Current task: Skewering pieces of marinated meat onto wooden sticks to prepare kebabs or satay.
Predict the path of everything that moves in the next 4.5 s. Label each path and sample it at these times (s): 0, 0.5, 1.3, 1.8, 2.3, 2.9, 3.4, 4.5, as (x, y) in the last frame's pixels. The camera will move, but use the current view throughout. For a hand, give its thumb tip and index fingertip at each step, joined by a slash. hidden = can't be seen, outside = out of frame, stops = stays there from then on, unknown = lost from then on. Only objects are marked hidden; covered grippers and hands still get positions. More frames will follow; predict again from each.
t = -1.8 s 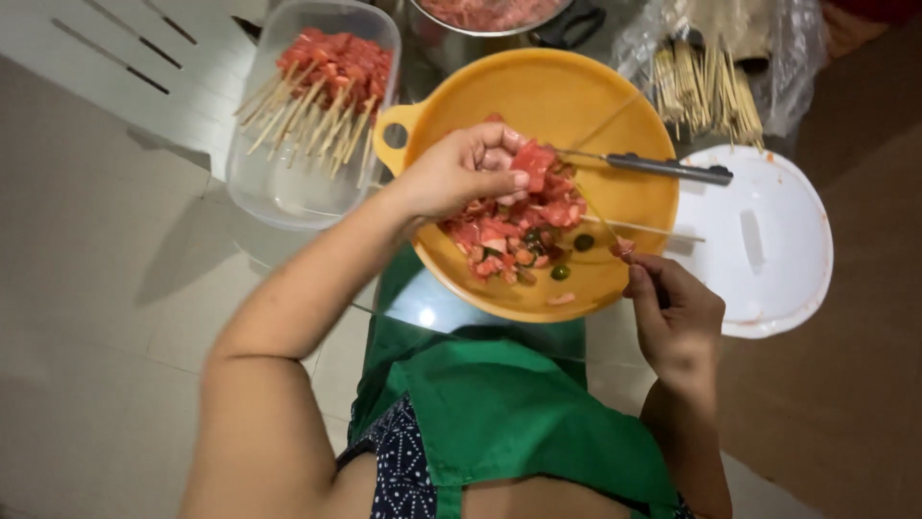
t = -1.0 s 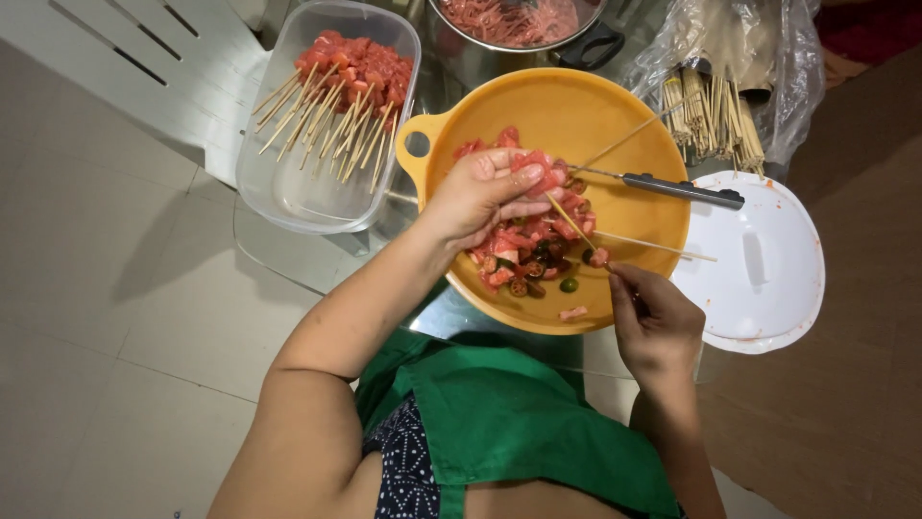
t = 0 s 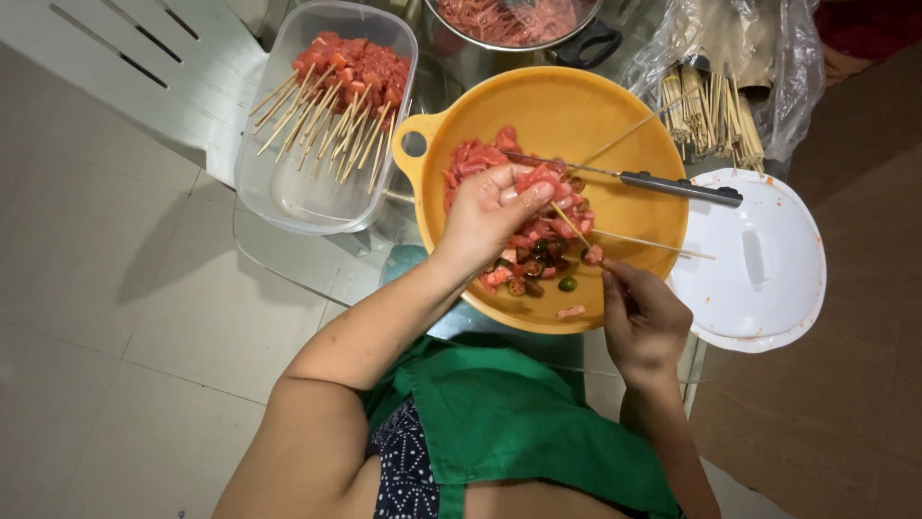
wooden skewer with meat: (581, 236) (589, 237) (596, 244) (585, 250) (585, 257) (597, 240) (586, 232) (576, 234)
small slice of red meat: (540, 182) (541, 195) (528, 191) (522, 201) (524, 210) (552, 179) (556, 168) (534, 166)
left hand: (548, 186)/(548, 173) (516, 150)/(525, 139) (523, 195)/(539, 168) (526, 208)/(534, 193) (538, 225)/(545, 215) (555, 194)/(568, 172) (548, 160)/(563, 153) (548, 172)/(540, 155)
right hand: (611, 271)/(608, 262) (623, 275)/(619, 267) (630, 285)/(630, 276) (626, 282)/(623, 275) (631, 287)/(624, 283) (628, 272)/(626, 265) (613, 283)/(608, 261) (606, 283)/(602, 263)

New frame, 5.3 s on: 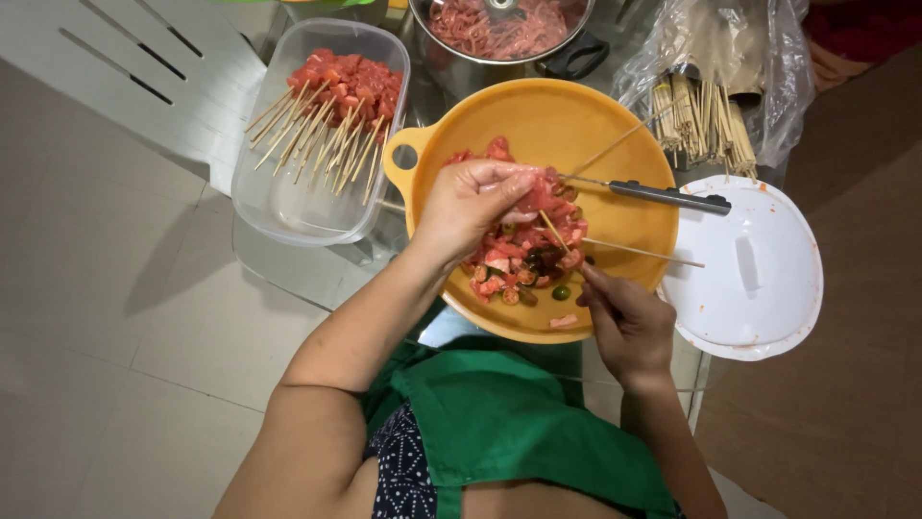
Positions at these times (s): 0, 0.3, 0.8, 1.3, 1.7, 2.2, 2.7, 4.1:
wooden skewer with meat: (563, 247) (569, 242) (565, 244) (565, 236) (564, 240) (560, 231) (604, 231) (561, 262)
small slice of red meat: (534, 190) (538, 188) (549, 203) (549, 195) (546, 197) (549, 201) (592, 209) (550, 248)
left hand: (532, 176)/(534, 169) (536, 178)/(536, 172) (548, 196)/(546, 193) (579, 226)/(572, 201) (586, 238)/(575, 210) (551, 201)/(565, 181) (515, 222)/(494, 210) (495, 236)/(503, 224)
right hand: (588, 286)/(581, 267) (598, 281)/(586, 266) (578, 280)/(574, 259) (577, 260)/(581, 246) (578, 263)/(560, 272) (574, 266)/(567, 265) (626, 272)/(620, 266) (598, 296)/(592, 298)

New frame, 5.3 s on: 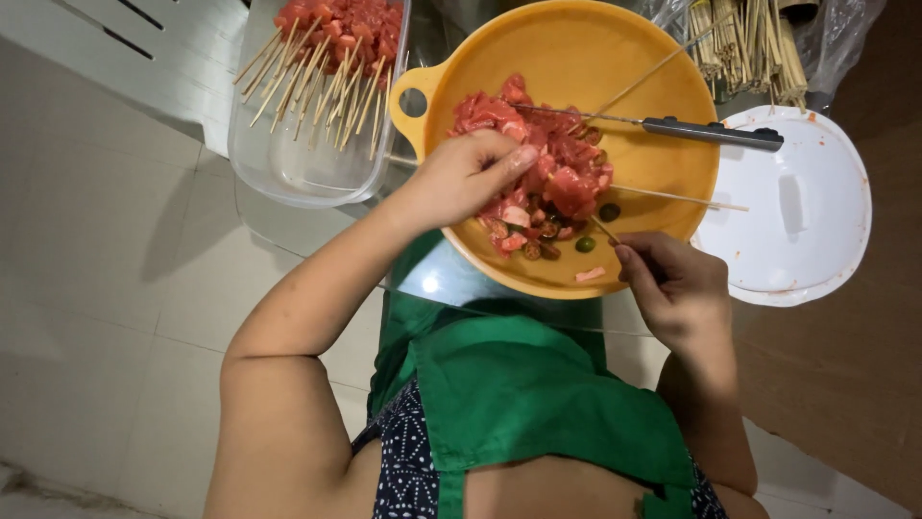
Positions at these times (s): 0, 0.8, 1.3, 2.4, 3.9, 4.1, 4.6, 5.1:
wooden skewer with meat: (585, 211) (568, 222) (588, 228) (597, 231) (582, 205) (582, 209) (579, 207) (575, 203)
small slice of red meat: (569, 192) (553, 210) (576, 218) (584, 224) (572, 194) (570, 196) (569, 196) (567, 189)
long strip of red meat: hidden hidden hidden (536, 196) (508, 125) (510, 125) (516, 127) (516, 131)
left hand: (532, 156)/(517, 180) (529, 154)/(530, 140) (532, 194)/(533, 198) (544, 215)/(546, 207) (538, 151)/(540, 109) (542, 152)/(543, 110) (546, 147)/(551, 120) (560, 136)/(541, 145)
right hand: (626, 245)/(614, 247) (614, 252)/(609, 254) (644, 265)/(634, 261) (660, 267)/(652, 271) (628, 249)/(617, 254) (625, 249)/(612, 252) (620, 247)/(604, 250) (610, 246)/(603, 244)

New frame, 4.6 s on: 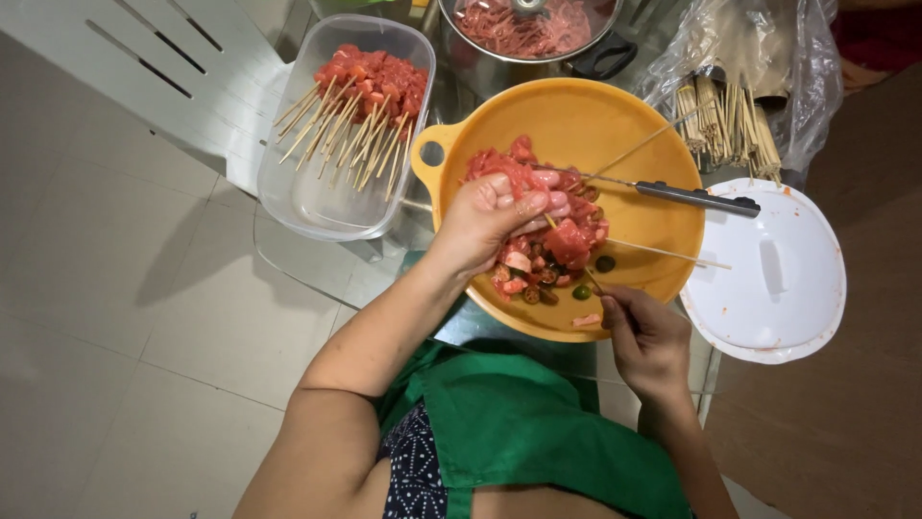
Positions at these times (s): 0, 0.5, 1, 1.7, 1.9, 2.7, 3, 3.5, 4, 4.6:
wooden skewer with meat: (576, 254) (572, 251) (570, 248) (568, 254) (572, 250) (574, 260) (572, 259) (563, 253) (551, 242) (547, 228)
small slice of red meat: (568, 244) (565, 238) (563, 237) (560, 243) (563, 237) (565, 247) (563, 248) (555, 241) (541, 230) (538, 214)
long strip of red meat: (523, 180) (523, 183) (530, 190) (518, 183) (511, 177) (504, 178) (509, 181) (508, 177) (497, 171) (500, 168)
left hand: (548, 199)/(553, 177) (562, 190)/(544, 197) (502, 172)/(501, 210) (550, 221)/(543, 162) (547, 213)/(535, 158) (538, 206)/(525, 152) (543, 214)/(531, 165) (533, 202)/(526, 164) (521, 193)/(515, 158) (532, 187)/(523, 146)
right hand: (612, 293)/(598, 294) (603, 291)/(597, 289) (602, 285)/(589, 297) (601, 297)/(576, 304) (602, 291)/(592, 289) (606, 306)/(600, 294) (603, 303)/(593, 291) (594, 288)/(573, 283) (580, 280)/(561, 275) (570, 265)/(561, 249)

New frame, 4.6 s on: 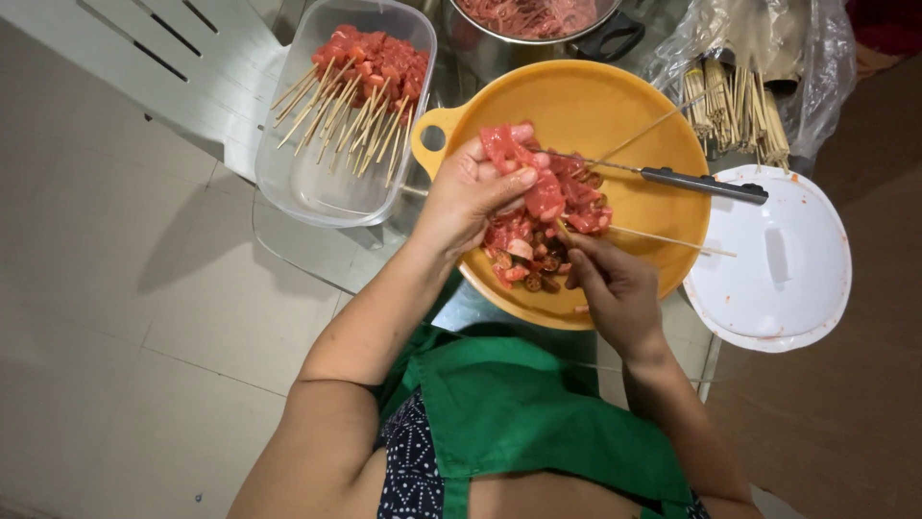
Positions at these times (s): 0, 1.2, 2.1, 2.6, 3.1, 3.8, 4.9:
long strip of red meat: (506, 151) (522, 158) (509, 154) (511, 154) (519, 150) (521, 157) (528, 153)
left hand: (539, 171)/(529, 129) (557, 192)/(542, 162) (495, 126)/(529, 126) (511, 139)/(535, 135) (527, 152)/(546, 139) (498, 130)/(530, 118) (517, 150)/(537, 180)

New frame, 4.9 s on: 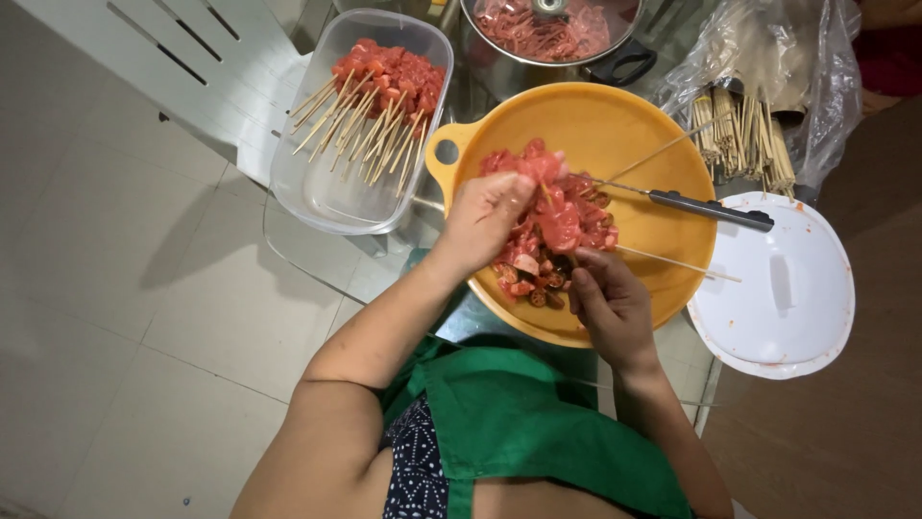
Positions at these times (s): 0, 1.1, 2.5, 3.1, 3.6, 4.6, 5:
long strip of red meat: (540, 172) (523, 175) (529, 191) (526, 190) (533, 193) stops
left hand: (530, 169)/(547, 198) (531, 169)/(539, 146) (529, 171)/(555, 163) (537, 183)/(553, 161) (538, 174)/(553, 165) (526, 164)/(538, 158) (525, 160)/(543, 153)

